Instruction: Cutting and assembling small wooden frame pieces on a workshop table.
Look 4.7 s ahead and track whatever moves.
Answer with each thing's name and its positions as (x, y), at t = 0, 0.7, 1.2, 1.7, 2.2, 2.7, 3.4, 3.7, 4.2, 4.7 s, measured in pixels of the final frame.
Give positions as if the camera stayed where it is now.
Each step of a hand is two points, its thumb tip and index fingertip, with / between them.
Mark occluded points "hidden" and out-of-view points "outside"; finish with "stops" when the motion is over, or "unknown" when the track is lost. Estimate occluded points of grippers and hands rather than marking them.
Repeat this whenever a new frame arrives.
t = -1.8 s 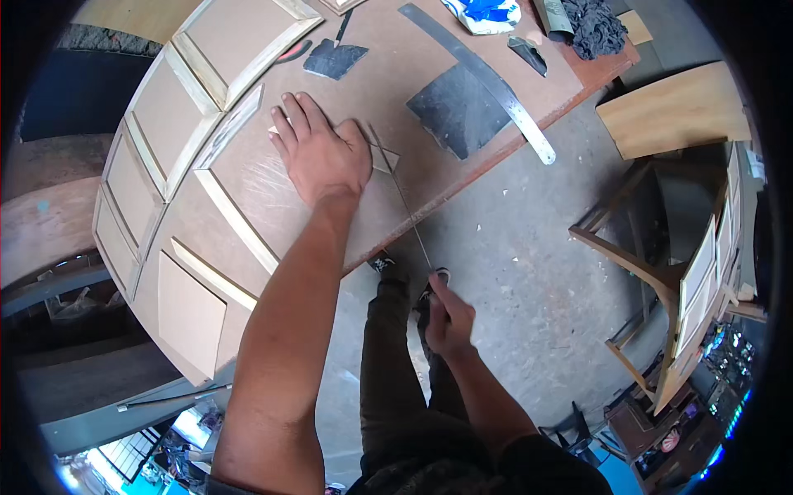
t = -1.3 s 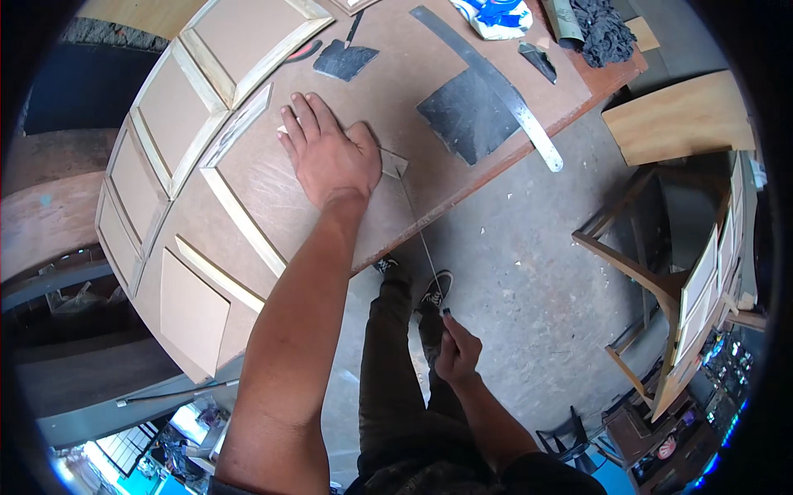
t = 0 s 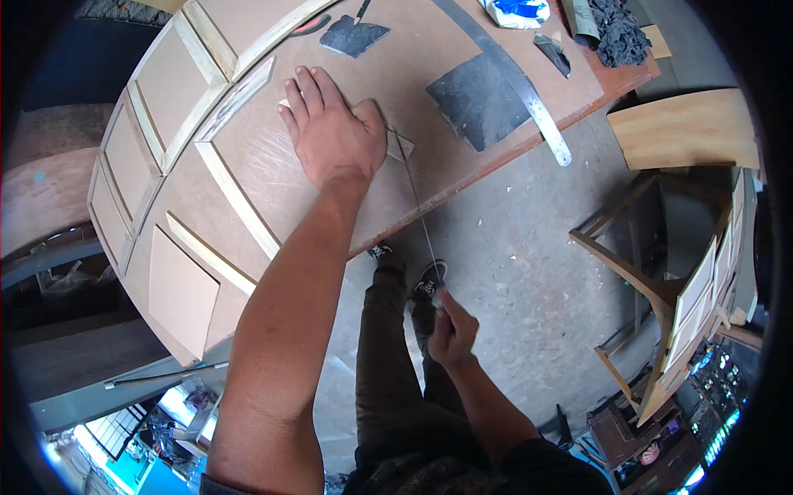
thin hand saw: (425, 226) (425, 227) (428, 240) (416, 213) (410, 175) (408, 169) (410, 198) (428, 241) (409, 201) (401, 166)
right hand: (442, 308)/(440, 286) (437, 308)/(437, 287) (445, 325)/(440, 306) (434, 300)/(432, 278) (435, 264)/(431, 239) (429, 252)/(425, 229) (429, 277)/(425, 254) (437, 310)/(437, 291) (425, 279)/(424, 257) (423, 261)/(422, 234)

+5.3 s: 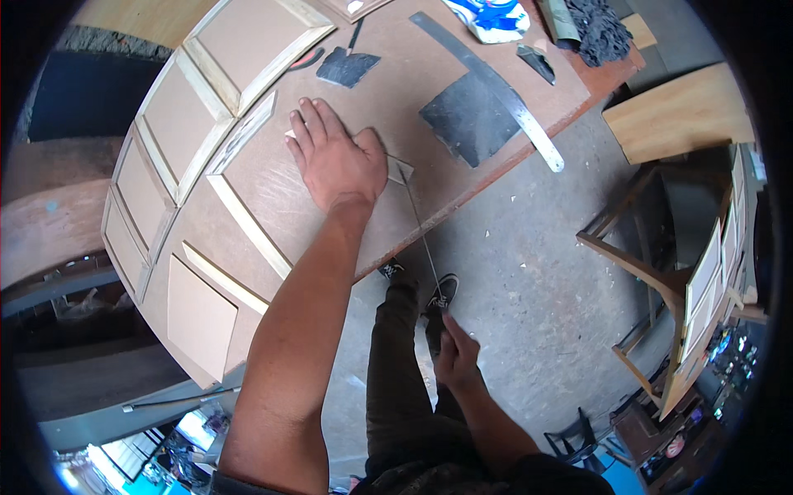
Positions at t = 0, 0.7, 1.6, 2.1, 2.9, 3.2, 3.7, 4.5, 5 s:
thin hand saw: (431, 259) (411, 198) (409, 220) (428, 258) (425, 243) (422, 232) (430, 245) (430, 242) (419, 199)
short mitered wooden strip: (352, 155) (352, 153) (344, 156) (349, 156) (358, 155) (341, 152) (361, 163) (368, 162) (368, 161)
right hand: (444, 331)/(442, 312) (436, 277)/(434, 254) (437, 301)/(432, 280) (444, 326)/(441, 309) (439, 308)/(438, 290) (437, 301)/(436, 280) (450, 317)/(447, 300) (448, 311)/(447, 291) (443, 283)/(439, 260)

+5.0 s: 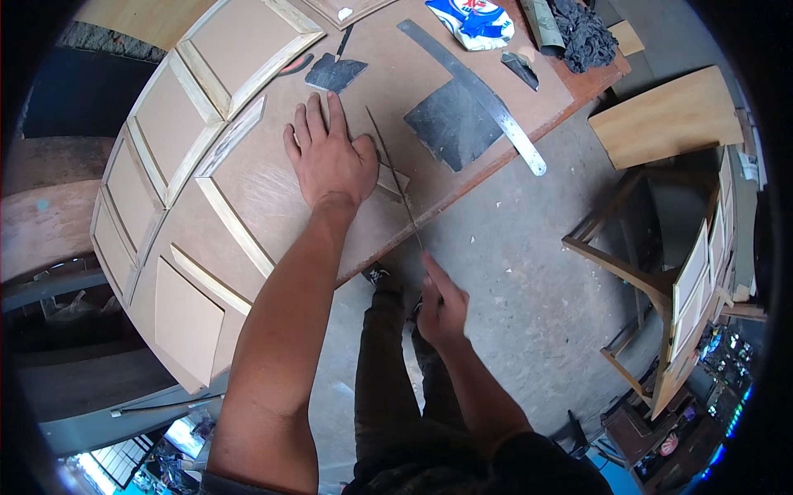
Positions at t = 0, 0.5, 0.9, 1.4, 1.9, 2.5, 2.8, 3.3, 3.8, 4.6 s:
thin hand saw: (405, 203) (408, 208) (408, 210) (416, 271) (412, 254) (402, 218) (405, 225) (393, 209) (410, 248) (400, 224)
short mitered wooden strip: (354, 166) (353, 161) (350, 159) (337, 182) (336, 181) (340, 179) (340, 178) (340, 178) (340, 178) hidden
left hand: (357, 135)/(328, 93) (354, 132)/(326, 91) (351, 134)/(324, 93) (334, 146)/(300, 116) (333, 145)/(302, 117) (339, 143)/(308, 115) unknown
right hand: (429, 286)/(425, 263) (431, 292)/(426, 272) (429, 290)/(424, 268) (433, 335)/(430, 317) (435, 318)/(430, 299) (431, 301)/(427, 281) (431, 303)/(427, 283) (420, 293)/(417, 272) (430, 318)/(425, 301) (425, 305)/(421, 286)

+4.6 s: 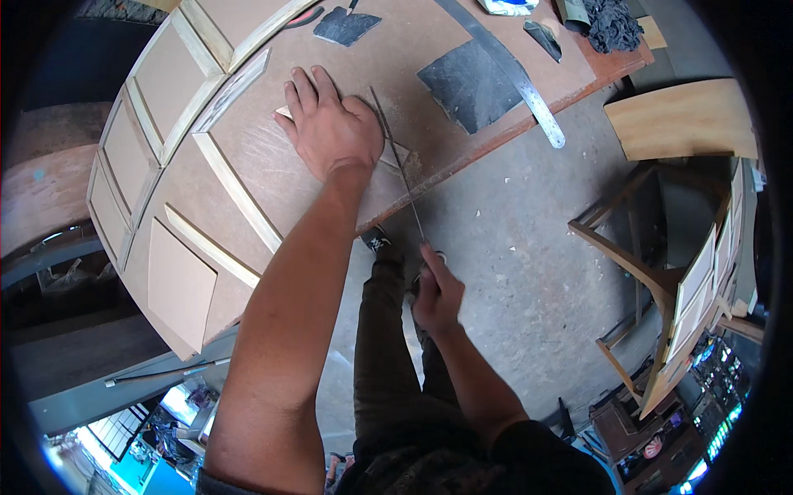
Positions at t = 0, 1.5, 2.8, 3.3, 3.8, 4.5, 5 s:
thin hand saw: (406, 188) (404, 192) (397, 180) (409, 221) (419, 242) (403, 202) (411, 245)
right hand: (427, 275)/(424, 254) (425, 277)/(422, 254) (420, 266)/(418, 243) (426, 293)/(423, 273) (433, 318)/(432, 301) (420, 281)/(420, 259) (427, 319)/(429, 301)

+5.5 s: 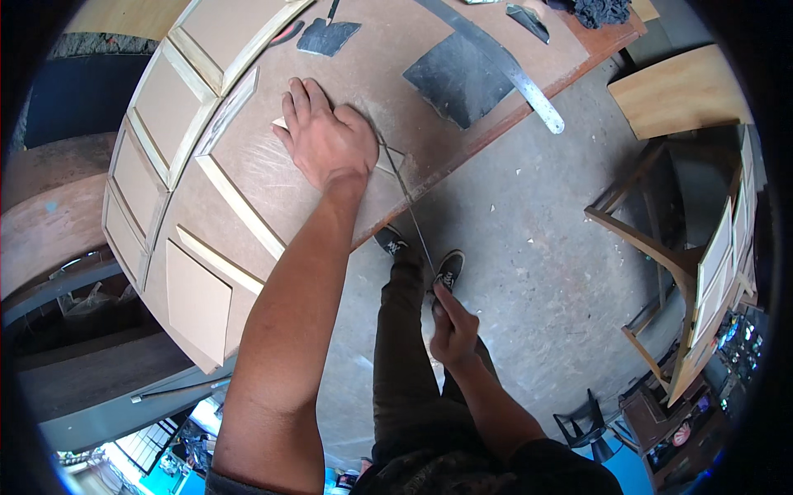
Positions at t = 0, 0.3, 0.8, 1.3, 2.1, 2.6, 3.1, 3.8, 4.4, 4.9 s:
thin hand saw: (418, 230) (422, 242) (418, 233) (408, 197) (401, 194) (396, 179) (405, 212) (400, 197) (418, 243) (423, 244)
right hand: (433, 296)/(432, 273) (441, 308)/(441, 287) (434, 301)/(429, 283) (431, 280)/(429, 257) (423, 272)/(424, 248) (421, 259)/(418, 236) (430, 288)/(427, 267) (427, 278)/(426, 254) (436, 311)/(433, 293) (445, 323)/(443, 303)

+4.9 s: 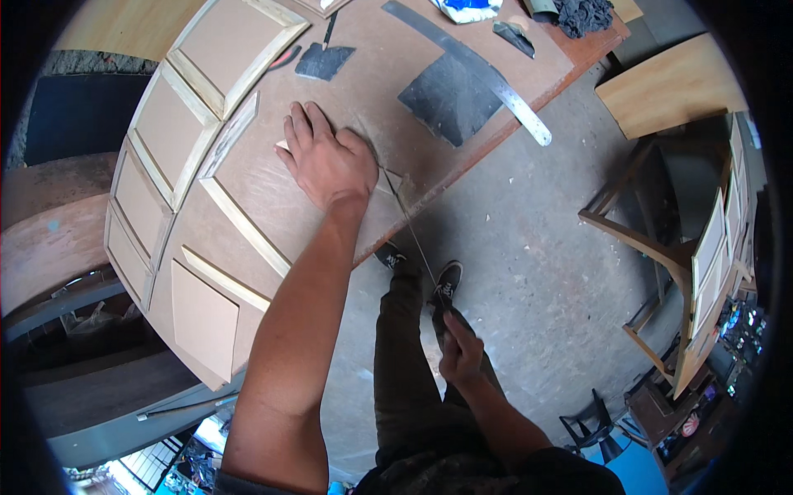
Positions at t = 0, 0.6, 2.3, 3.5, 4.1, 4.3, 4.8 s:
thin hand saw: (424, 257) (405, 206) (418, 256) (401, 195) (420, 258) (408, 204) (427, 241)
right hand: (448, 332)/(445, 313) (431, 287)/(426, 266) (432, 324)/(429, 305) (428, 280)/(423, 257) (436, 322)/(434, 301) (428, 286)/(425, 264) (442, 315)/(440, 293)

